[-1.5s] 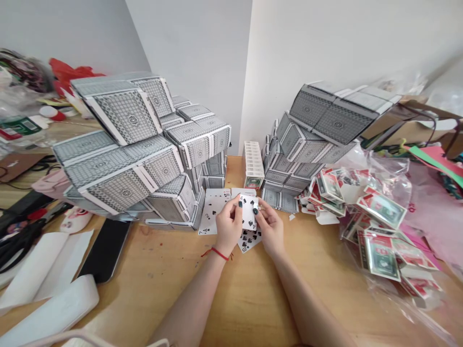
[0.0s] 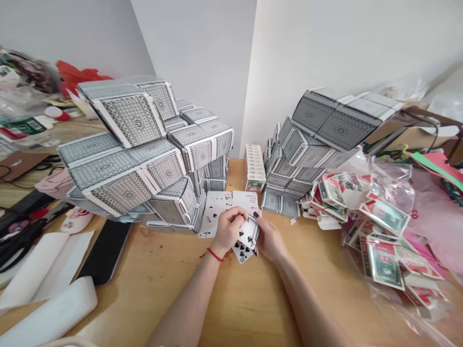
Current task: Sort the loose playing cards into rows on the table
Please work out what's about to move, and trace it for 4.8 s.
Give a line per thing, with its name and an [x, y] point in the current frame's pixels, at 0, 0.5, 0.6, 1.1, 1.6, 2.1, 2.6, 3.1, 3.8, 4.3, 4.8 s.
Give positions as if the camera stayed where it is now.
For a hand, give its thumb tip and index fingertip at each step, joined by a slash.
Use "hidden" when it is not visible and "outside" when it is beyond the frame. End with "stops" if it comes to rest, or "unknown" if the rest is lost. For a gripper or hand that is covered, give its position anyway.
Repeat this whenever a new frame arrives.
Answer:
folded playing cards: [248, 230] [242, 219] [243, 216] [244, 219] [250, 209] [248, 224] [248, 220] [248, 221] [247, 231] [246, 227] [244, 218]
left hand: [244, 218]/[247, 223] [241, 209]/[242, 207] [250, 215]/[249, 212] [250, 214]/[251, 214] [245, 211]/[245, 215] [243, 213]/[250, 207] [240, 214]/[245, 217] [240, 215]/[247, 214] [245, 217]/[247, 224] [240, 210]/[243, 214] [248, 214]/[250, 214]
right hand: [255, 216]/[250, 225] [248, 222]/[243, 224] [248, 222]/[243, 224] [248, 222]/[242, 220] [257, 215]/[258, 216] [255, 215]/[252, 217] [256, 215]/[256, 216] [255, 217]/[253, 216] [251, 219]/[243, 221] [250, 220]/[243, 222] [249, 221]/[241, 217]

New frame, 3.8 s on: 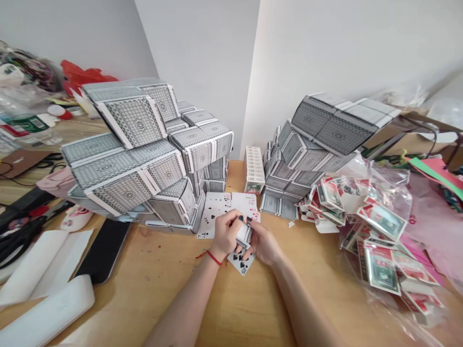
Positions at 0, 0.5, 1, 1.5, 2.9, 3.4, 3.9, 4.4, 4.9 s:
folded playing cards: [245, 233] [244, 228] [242, 220] [242, 221] [245, 219] [243, 218] [247, 220] [251, 222] [251, 224]
left hand: [243, 219]/[245, 226] [238, 212]/[242, 216] [247, 216]/[248, 216] [246, 213]/[247, 219] [243, 212]/[245, 211] [240, 213]/[239, 208] [244, 216]/[249, 212] [249, 223]/[255, 218] [247, 223]/[253, 217]
right hand: [249, 221]/[241, 223] [248, 222]/[241, 224] [247, 223]/[240, 218] [247, 224]/[239, 221] [251, 215]/[248, 221] [251, 217]/[246, 217] [253, 220]/[246, 215] [260, 220]/[252, 217] [259, 219]/[251, 218]

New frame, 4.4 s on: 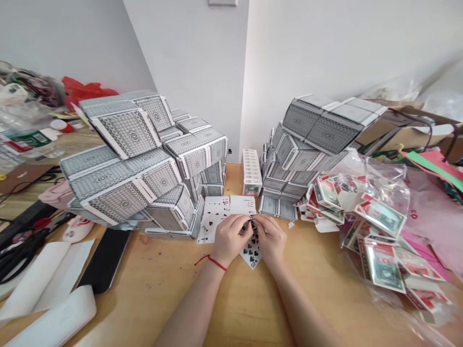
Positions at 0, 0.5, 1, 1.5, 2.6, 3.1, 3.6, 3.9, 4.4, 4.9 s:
folded playing cards: [250, 225] [250, 227] [250, 226] [252, 223] [247, 219] [247, 224] [245, 216] stops
left hand: [248, 226]/[254, 221] [246, 226]/[252, 220] [244, 226]/[251, 219] [244, 224]/[250, 217] [241, 218]/[243, 214] [244, 218]/[245, 225] [242, 217]/[240, 207] [235, 216]/[238, 205] [239, 216]/[241, 203] [233, 214]/[235, 208]
right hand: [259, 222]/[251, 219] [258, 222]/[250, 220] [258, 221]/[251, 220] [262, 220]/[257, 218] [254, 220]/[253, 223] [251, 224]/[248, 227] [249, 223]/[250, 229] [252, 222]/[249, 227] [251, 224]/[248, 225] [252, 221]/[253, 223]

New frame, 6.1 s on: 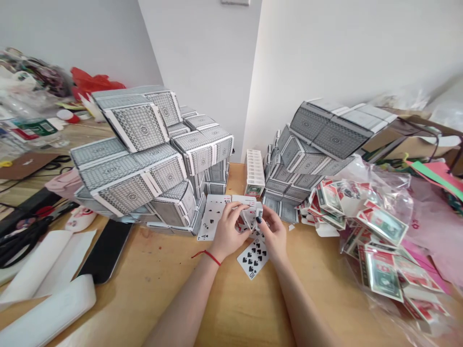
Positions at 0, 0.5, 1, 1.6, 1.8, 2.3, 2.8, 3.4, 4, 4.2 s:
left hand: [248, 228]/[250, 209] [247, 227]/[252, 209] [247, 227]/[254, 210] [249, 230]/[256, 209] [251, 232]/[256, 210] [254, 233]/[259, 209] [255, 232]/[260, 210] [251, 218]/[252, 206] [257, 227]/[256, 209] [258, 232]/[257, 211]
right hand: [259, 219]/[262, 206] [253, 223]/[259, 208] [250, 225]/[255, 210] [251, 225]/[256, 215] [252, 225]/[256, 216] [255, 223]/[258, 214] [258, 221]/[260, 212] [255, 228]/[266, 206] [263, 220]/[266, 204] [265, 220]/[265, 205]

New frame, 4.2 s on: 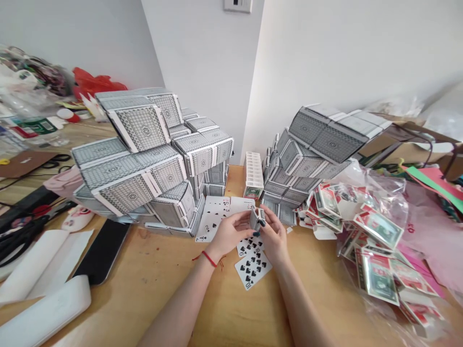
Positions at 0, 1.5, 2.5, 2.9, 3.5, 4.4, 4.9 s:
folded playing cards: [257, 219] [252, 220] [250, 220] [248, 216] [244, 215] [240, 221] [267, 205]
left hand: [256, 235]/[256, 213] [254, 235]/[250, 214] [244, 229]/[250, 211] [241, 227]/[246, 210] [243, 221]/[241, 205] [233, 211]/[232, 227] [232, 214]/[238, 226]
right hand: [263, 222]/[263, 207] [260, 228]/[256, 209] [259, 221]/[255, 224] [253, 226]/[251, 216] [253, 225]/[251, 217] [247, 228]/[248, 231] [274, 215]/[276, 222]

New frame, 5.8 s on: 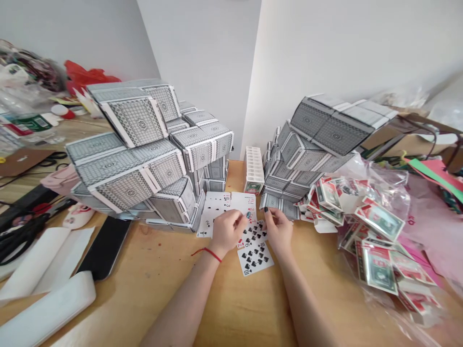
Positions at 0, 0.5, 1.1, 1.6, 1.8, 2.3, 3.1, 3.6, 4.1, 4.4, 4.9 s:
ten of spades card: [255, 258] [255, 258] [252, 242] [259, 212] [256, 211] [253, 214] [247, 220] [249, 219] [259, 223] [252, 225] [255, 222]
two of spades card: [205, 224] [205, 224] [205, 224] [205, 224] [217, 234] [221, 229] [239, 208] [241, 213] [247, 220] [244, 218] [244, 217]
left hand: [244, 217]/[245, 225] [261, 249]/[257, 221] [255, 230]/[250, 218] [235, 217]/[232, 204] [222, 234]/[222, 215] [216, 233]/[215, 212] [230, 206]/[233, 212] [238, 214]/[234, 204] [244, 222]/[236, 231] [238, 216]/[233, 221] [237, 213]/[231, 220]
right hand: [267, 212]/[263, 212] [268, 214]/[265, 222] [259, 218]/[258, 223] [274, 211]/[271, 213] [271, 210]/[269, 212] [269, 211]/[267, 214] [253, 214]/[250, 212] [259, 212]/[254, 216] [257, 216]/[255, 214] [256, 216]/[253, 218] [254, 218]/[252, 219]

